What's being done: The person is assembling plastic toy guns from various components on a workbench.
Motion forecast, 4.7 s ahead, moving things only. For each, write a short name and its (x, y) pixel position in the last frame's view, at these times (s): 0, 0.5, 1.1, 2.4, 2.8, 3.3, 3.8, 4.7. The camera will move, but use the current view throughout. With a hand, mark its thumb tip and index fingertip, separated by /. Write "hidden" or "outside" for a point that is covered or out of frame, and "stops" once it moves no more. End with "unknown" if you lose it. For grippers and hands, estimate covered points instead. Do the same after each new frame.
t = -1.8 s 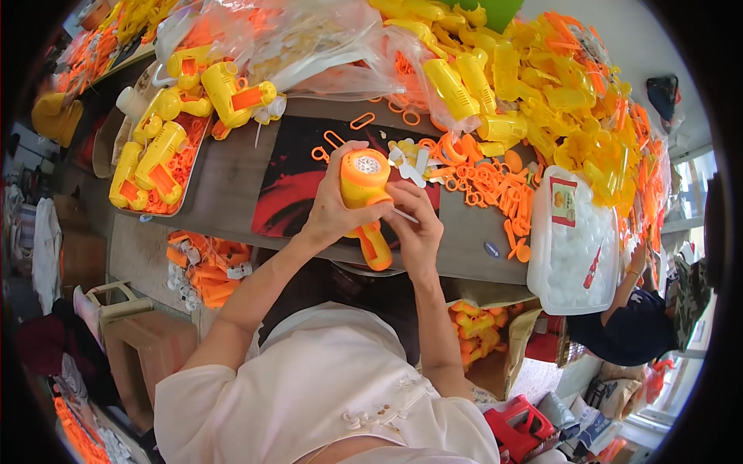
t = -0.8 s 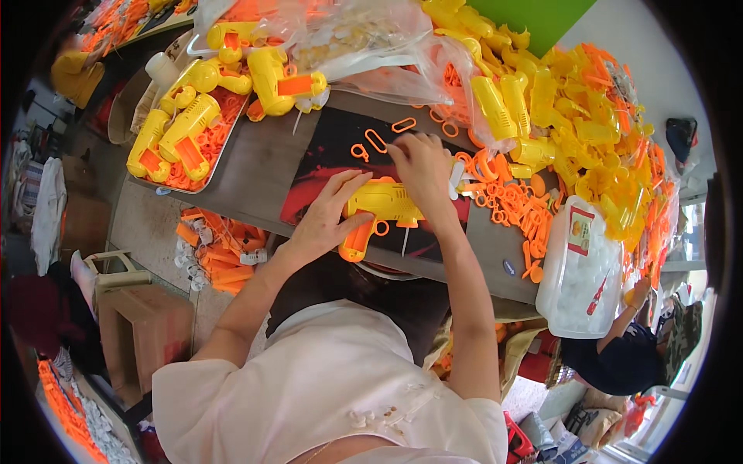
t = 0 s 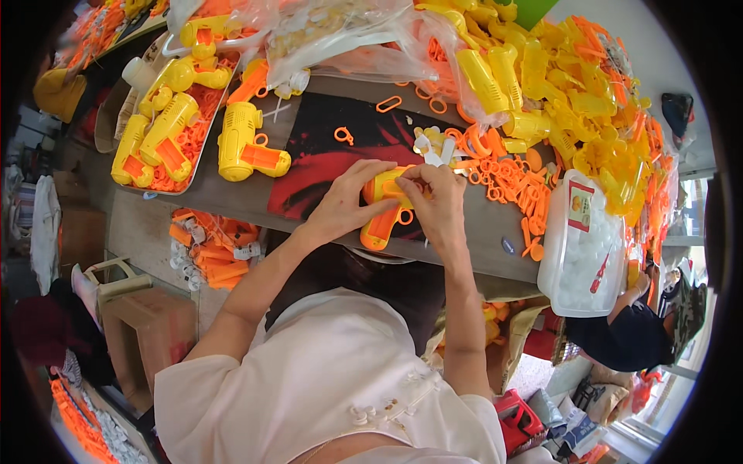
yellow and orange toy gun: (387, 197) (388, 194) (387, 194) (386, 194) (406, 196) stops
small oblong sticker: hidden hidden hidden hidden (454, 158) (445, 193) (415, 190) (405, 192)
left hand: (389, 202)/(392, 165) (365, 189)/(368, 167) (370, 172)/(373, 149) (361, 203)/(369, 170) (384, 207)/(394, 173) (393, 199)/(396, 182) stops
right hand: (400, 184)/(407, 179) (446, 162)/(448, 155) (425, 145)/(424, 133) (421, 138)/(425, 122) (463, 157)/(464, 155) (459, 197)/(463, 199) (428, 194)/(440, 197) (428, 189)/(429, 171)

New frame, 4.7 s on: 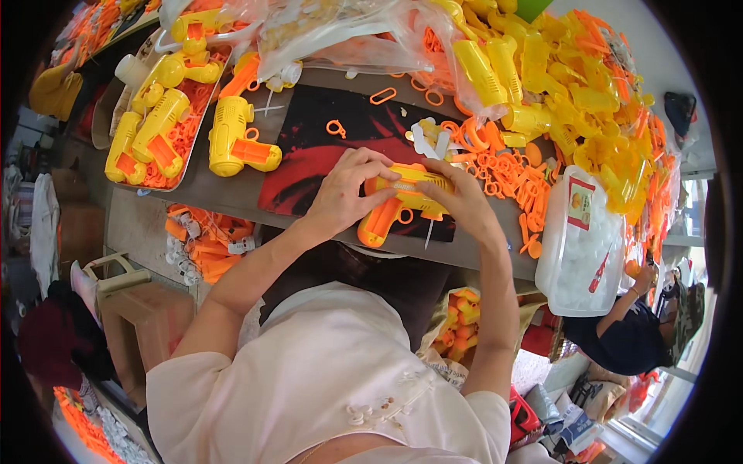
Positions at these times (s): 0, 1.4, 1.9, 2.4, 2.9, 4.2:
yellow and orange toy gun: (404, 195) (380, 187) (392, 195) stops
orange oval loop trim: (383, 95) (424, 141) (397, 183) stops
small oblong sticker: hidden hidden hidden hidden (422, 134) (443, 196)
left hand: (393, 196)/(393, 178) (369, 179)/(380, 151) (387, 180)/(391, 160) (389, 189)/(389, 163) (389, 144)/(391, 124) (382, 197)/(383, 178)
right hand: (425, 183)/(426, 164) (415, 155)/(421, 148) (405, 182)/(410, 180) (435, 147)/(443, 141) (431, 145)/(435, 140) (461, 200)/(463, 206)

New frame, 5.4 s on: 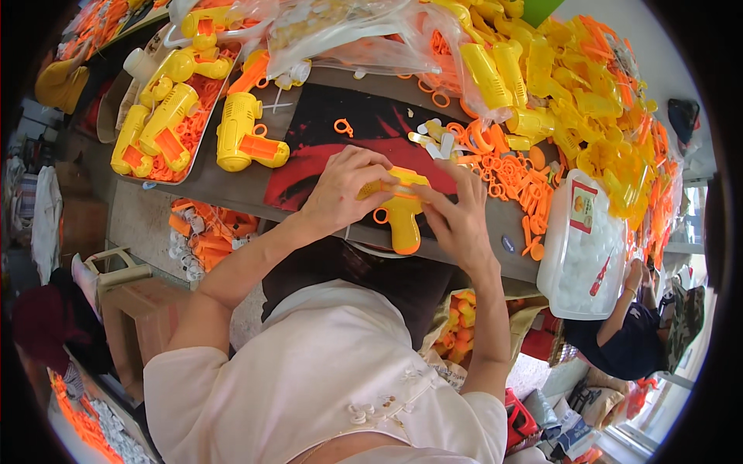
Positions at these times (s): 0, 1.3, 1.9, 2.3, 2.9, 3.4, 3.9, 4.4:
yellow and orange toy gun: (392, 197) (394, 198) (466, 330) hidden hidden hidden hidden hidden
yellow and orange toy gun: (244, 136) (244, 136) (244, 136) (244, 136) (243, 122) (349, 173) (403, 168) (427, 172)
orange muzzle ring: hidden hidden hidden (473, 135) (461, 152) (430, 196) (472, 170) (459, 167)
left hand: (387, 197)/(391, 182) (378, 207)/(394, 200) (206, 124)/(193, 103) (223, 124)/(204, 108) (241, 122)/(214, 106) (352, 186)/(359, 136) (397, 194)/(421, 135) (425, 204)/(439, 150)
right hand: (426, 204)/(421, 186) (412, 194)/(413, 174) (474, 344)/(479, 336) (501, 290)/(515, 284) (463, 175)/(466, 160) (427, 205)/(442, 180) (466, 187)/(473, 151) (462, 194)/(465, 147)

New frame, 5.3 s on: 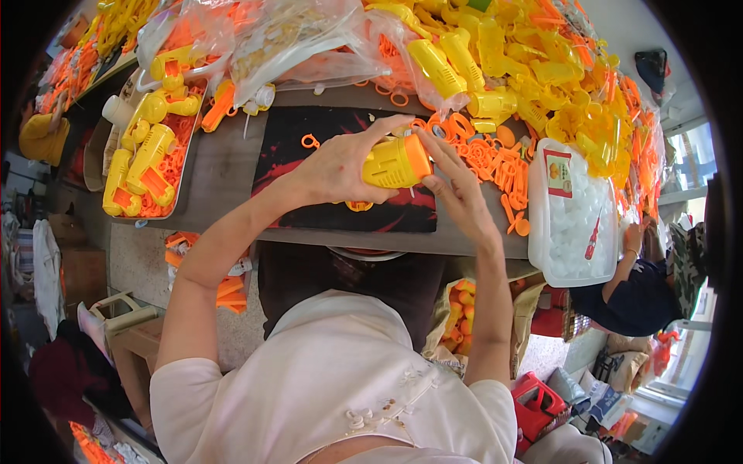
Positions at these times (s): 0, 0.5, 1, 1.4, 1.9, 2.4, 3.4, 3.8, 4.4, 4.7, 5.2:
yellow and orange toy gun: (385, 166) (387, 213) (318, 195) (312, 188) (375, 142) (365, 152) (351, 175) (370, 178) (385, 194) (385, 214) (373, 199)
orange muzzle ring: (418, 157) (407, 221) (306, 140) (296, 136) (354, 106) (339, 117) hidden hidden hidden hidden hidden
small orange clip piece: hidden hidden hidden (425, 134) (403, 178) hidden hidden hidden hidden hidden hidden
orange dome cap: hidden hidden (504, 135) (504, 135) (504, 135) (504, 135) hidden hidden (403, 188) (390, 191) (368, 195)
left hand: (388, 198)/(403, 137) (373, 243)/(411, 208) (295, 176)/(322, 144) (279, 154)/(328, 149) (360, 127)/(361, 116) (379, 158)/(343, 119) (354, 201)/(333, 153) (368, 208)/(354, 158) (393, 220)/(395, 164) (377, 231)/(399, 196) (366, 222)/(369, 174)
right hand: (416, 184)/(415, 135) (402, 180)/(380, 178) (435, 156)/(432, 148) (433, 141)/(426, 131) (408, 179)/(417, 181) (382, 183)/(406, 148) (496, 131)/(499, 132) (504, 120)/(515, 121) (411, 167)/(406, 161) (383, 176)/(373, 172) (448, 192)/(449, 187)

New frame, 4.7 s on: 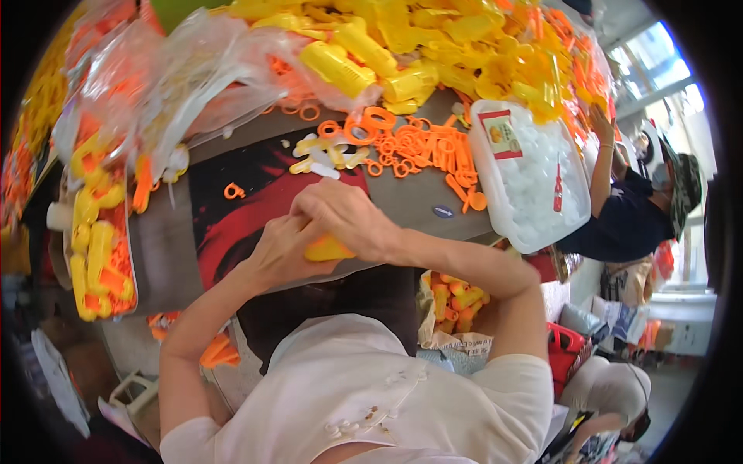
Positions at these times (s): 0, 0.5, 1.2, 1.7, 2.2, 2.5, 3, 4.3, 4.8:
yellow and orange toy gun: (329, 245) (309, 232) (316, 225) (306, 240) (313, 251) (330, 280) (258, 263) (275, 233) (289, 221)
orange muzzle ring: hidden hidden hidden hidden hidden hidden (215, 228) (267, 186) (276, 185)
orange dome cap: (330, 213) (309, 225) (311, 207) (300, 215) (313, 223) (347, 278) (282, 299) hidden hidden
small orange handle end cap: hidden hidden (362, 239) (376, 225) (379, 241) (356, 246) (327, 251) (332, 272) (336, 275)
small orange collar ring: hidden hidden hidden hidden hidden hidden hidden (335, 212) (309, 209)
left hand: (330, 257)/(339, 218) (315, 253)/(299, 208) (326, 251)/(291, 189) (313, 265)/(288, 198) (328, 268)/(300, 207) (332, 303)/(328, 255) (245, 244)/(230, 225) (296, 230)/(257, 176) (311, 224)/(275, 164)
right hand: (313, 209)/(303, 204) (389, 198)/(389, 192) (365, 246)/(369, 235) (367, 238)/(359, 196) (362, 184)/(317, 193) (353, 219)/(336, 246) (312, 186)/(317, 181) (337, 212)/(339, 204) (316, 203)/(318, 199)

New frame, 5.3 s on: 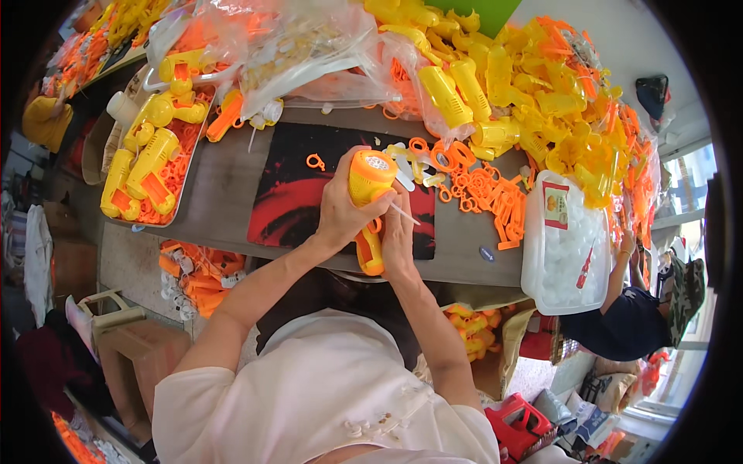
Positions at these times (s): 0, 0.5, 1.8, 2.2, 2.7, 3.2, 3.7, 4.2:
yellow and orange toy gun: (370, 203) (338, 205) (338, 205) (338, 205) (338, 205) (338, 205) (348, 208) (344, 213)
orange muzzle ring: (375, 165) (385, 193) stops
orange dome cap: hidden (299, 208) (299, 208) (299, 208) (299, 208) (310, 207) (319, 207) hidden
small orange handle end cap: (374, 270) (316, 261) (316, 261) (316, 261) (316, 261) (316, 261) (329, 261) (330, 262)
clear plastic bag of orange loops: (407, 79) (402, 73) (428, 80) (426, 88) (419, 82) stops
bunch of orange oval loops: hidden hidden hidden (429, 83) (361, 130) (344, 126) stops
orange oval loop trim: hidden hidden hidden hidden hidden hidden (369, 190) (346, 202)
left hand: (392, 197)/(367, 150) (396, 137)/(400, 119) (424, 69)/(423, 71) (408, 83)/(420, 78) (355, 126)/(358, 116) (333, 193)/(333, 165) (342, 221)/(347, 180) (341, 201)/(345, 183)
right hand: (394, 192)/(380, 178) (406, 125)/(402, 104) (436, 91)/(436, 91) (433, 101)/(433, 98) (411, 127)/(405, 110) (364, 146)/(367, 139) (364, 188)/(368, 185) (351, 197)/(353, 190)

